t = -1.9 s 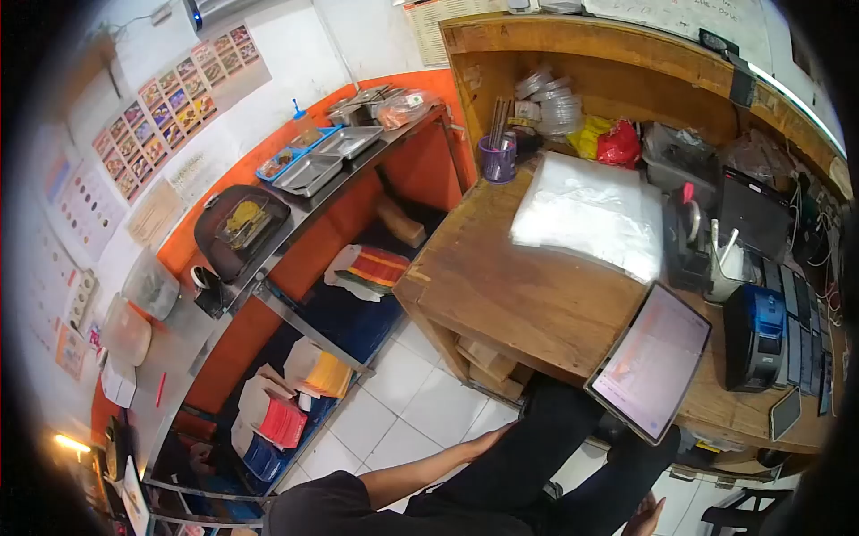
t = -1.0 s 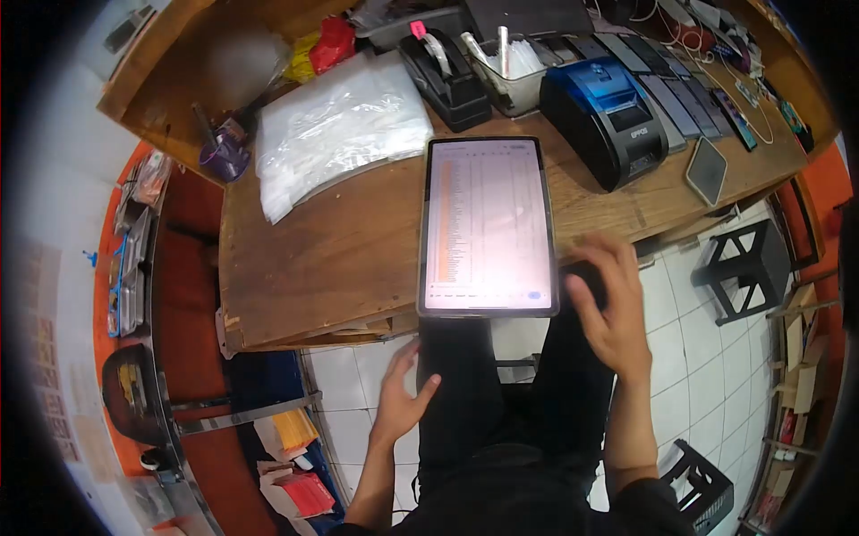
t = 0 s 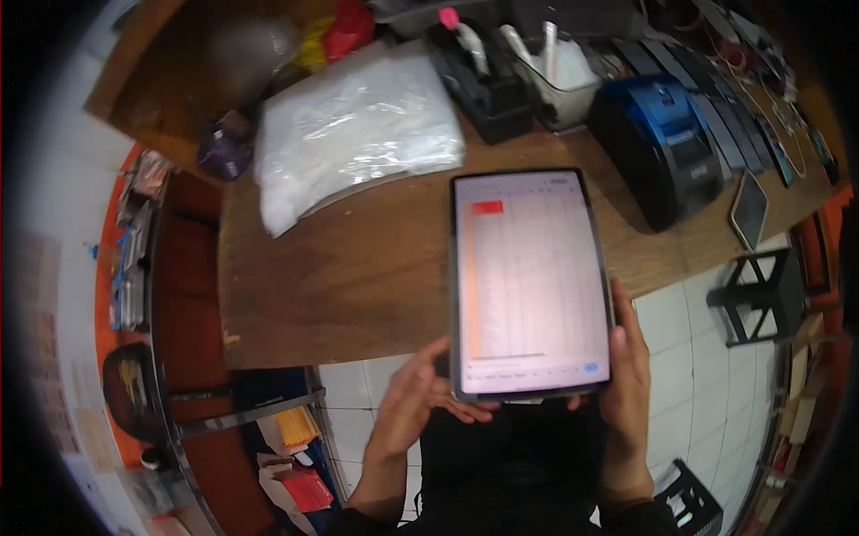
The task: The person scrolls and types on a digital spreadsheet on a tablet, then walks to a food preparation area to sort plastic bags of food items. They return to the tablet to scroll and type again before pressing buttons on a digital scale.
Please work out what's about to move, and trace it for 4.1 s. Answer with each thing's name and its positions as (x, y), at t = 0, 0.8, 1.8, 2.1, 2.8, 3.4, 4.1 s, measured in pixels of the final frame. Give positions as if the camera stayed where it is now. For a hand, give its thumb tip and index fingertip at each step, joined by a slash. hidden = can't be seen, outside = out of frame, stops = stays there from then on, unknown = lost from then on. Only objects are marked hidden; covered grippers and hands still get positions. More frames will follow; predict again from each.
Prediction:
tablet with yellowish case: (529, 281) outside hidden hidden hidden hidden hidden
left hand: (422, 362)/(457, 337) (43, 287)/(116, 124) unknown

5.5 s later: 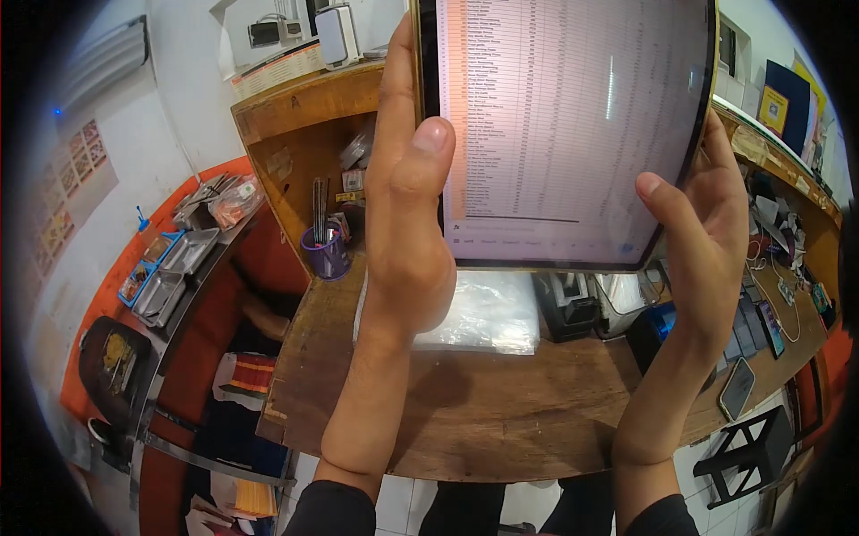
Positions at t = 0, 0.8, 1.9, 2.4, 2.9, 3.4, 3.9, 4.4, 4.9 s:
left hand: (453, 125)/(414, 35) (424, 110)/(404, 35) unknown
right hand: (651, 184)/(663, 100) (644, 182)/(663, 94) (654, 186)/(671, 97) (663, 184)/(669, 94) (665, 181)/(670, 97) (662, 161)/(673, 89) (670, 136)/(672, 98) (680, 145)/(680, 96) (677, 150)/(681, 97)

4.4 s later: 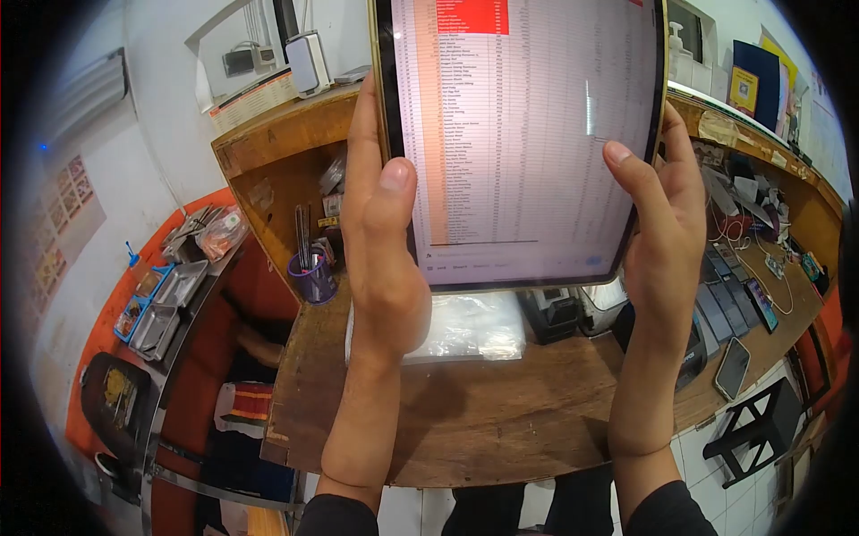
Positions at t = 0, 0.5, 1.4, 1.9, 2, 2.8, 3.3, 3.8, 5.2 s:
tablet with yellowish case: (519, 117) (517, 115) (505, 111) (513, 113) (517, 114) (501, 111) (506, 105) (507, 106) (514, 109)
left hand: (391, 165)/(382, 83) (387, 167)/(378, 81) (374, 164)/(363, 84) (388, 166)/(369, 80) (359, 114)/(362, 98) (343, 171)/(362, 83) (424, 204)/(364, 81) (428, 208)/(365, 78) (451, 194)/(362, 80)
right hand: (623, 144)/(625, 95) (621, 150)/(627, 95) (592, 191)/(617, 92) (613, 144)/(614, 101) (617, 139)/(619, 100) (563, 256)/(620, 91) (603, 180)/(626, 87) (601, 179)/(626, 90) (637, 246)/(651, 94)

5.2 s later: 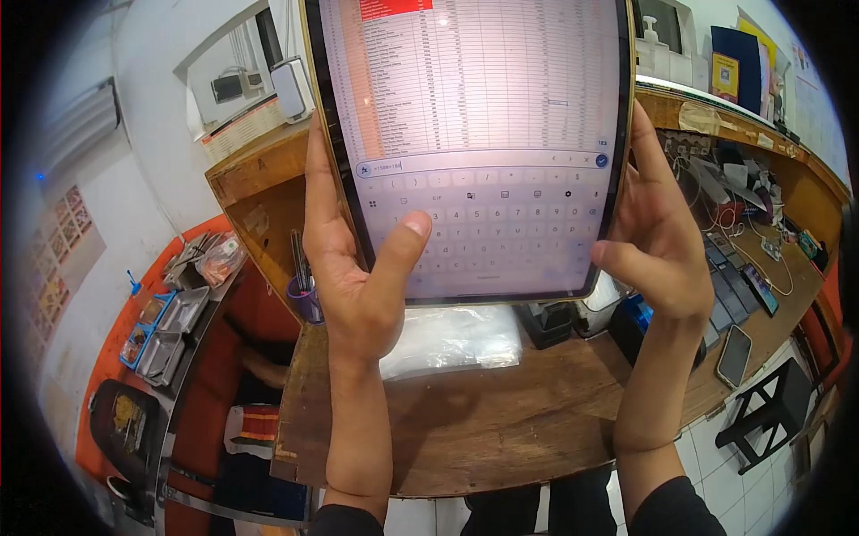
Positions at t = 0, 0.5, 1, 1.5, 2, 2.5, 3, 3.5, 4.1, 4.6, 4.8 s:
left hand: (419, 217)/(334, 116) (412, 219)/(331, 116) (378, 223)/(330, 122) (378, 194)/(338, 117) (394, 213)/(324, 119) (428, 223)/(348, 111) (432, 225)/(337, 116) (420, 218)/(327, 114) (430, 218)/(330, 111) (413, 221)/(335, 114) (393, 216)/(329, 116)
right hand: (603, 249)/(613, 96) (600, 252)/(613, 97) (596, 235)/(604, 94) (588, 222)/(625, 97) (604, 193)/(616, 120) (558, 203)/(590, 92) (565, 208)/(597, 94) (584, 213)/(609, 93) (593, 225)/(606, 94) (595, 244)/(615, 96) (601, 247)/(610, 91)

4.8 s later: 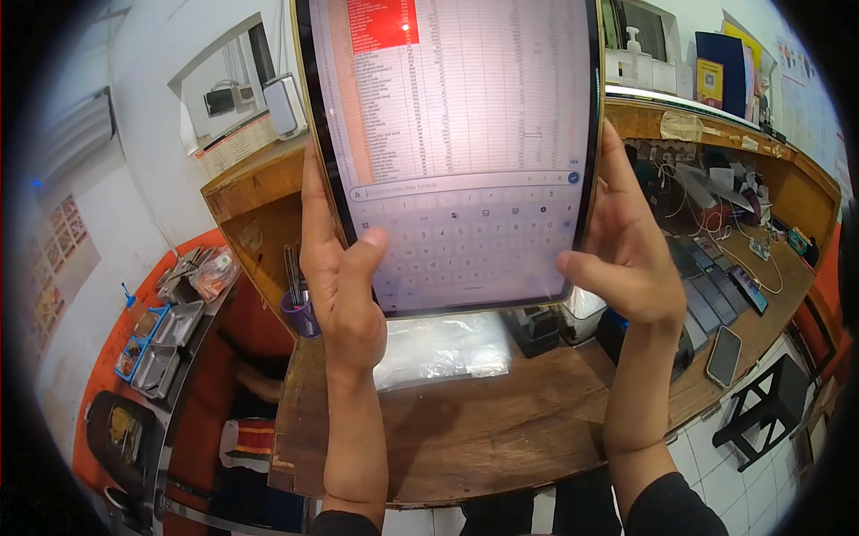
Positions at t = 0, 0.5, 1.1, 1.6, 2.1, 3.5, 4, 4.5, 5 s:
tablet with yellowish case: (454, 147) (450, 150) (449, 151) (448, 151) (443, 152) (400, 219) (415, 196) (431, 173) (447, 151)
left hand: (382, 235)/(322, 142) (374, 236)/(329, 141) (374, 223)/(323, 140) (420, 242)/(325, 143) (449, 234)/(326, 139) (436, 265)/(312, 110) (432, 245)/(320, 127) (424, 238)/(337, 133) (398, 245)/(325, 127)
right hand: (575, 258)/(583, 111) (562, 245)/(577, 119) (552, 230)/(579, 106) (548, 221)/(578, 108) (550, 225)/(573, 109) (512, 194)/(575, 102) (517, 185)/(589, 111) (526, 188)/(586, 116) (558, 224)/(580, 111)

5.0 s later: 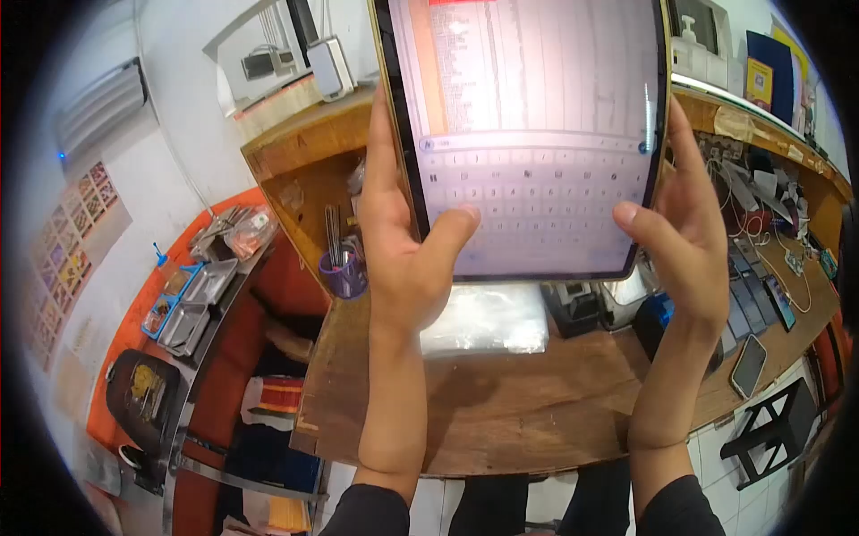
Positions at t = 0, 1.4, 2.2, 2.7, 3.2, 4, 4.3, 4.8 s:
tablet with yellowish case: (523, 118) (529, 96) (525, 98) (527, 99) (531, 97) (535, 99) (542, 106) (543, 104)
left hand: (464, 210)/(391, 82) (477, 202)/(374, 94) (425, 186)/(373, 89) (477, 217)/(386, 88) (478, 218)/(386, 86) (489, 208)/(383, 99) (499, 207)/(392, 97) (504, 207)/(397, 98)
right hand: (630, 207)/(654, 96) (644, 244)/(665, 94) (641, 235)/(657, 98) (624, 207)/(660, 91) (630, 209)/(661, 91) (672, 153)/(661, 85) (661, 154)/(658, 89) (648, 163)/(656, 90)

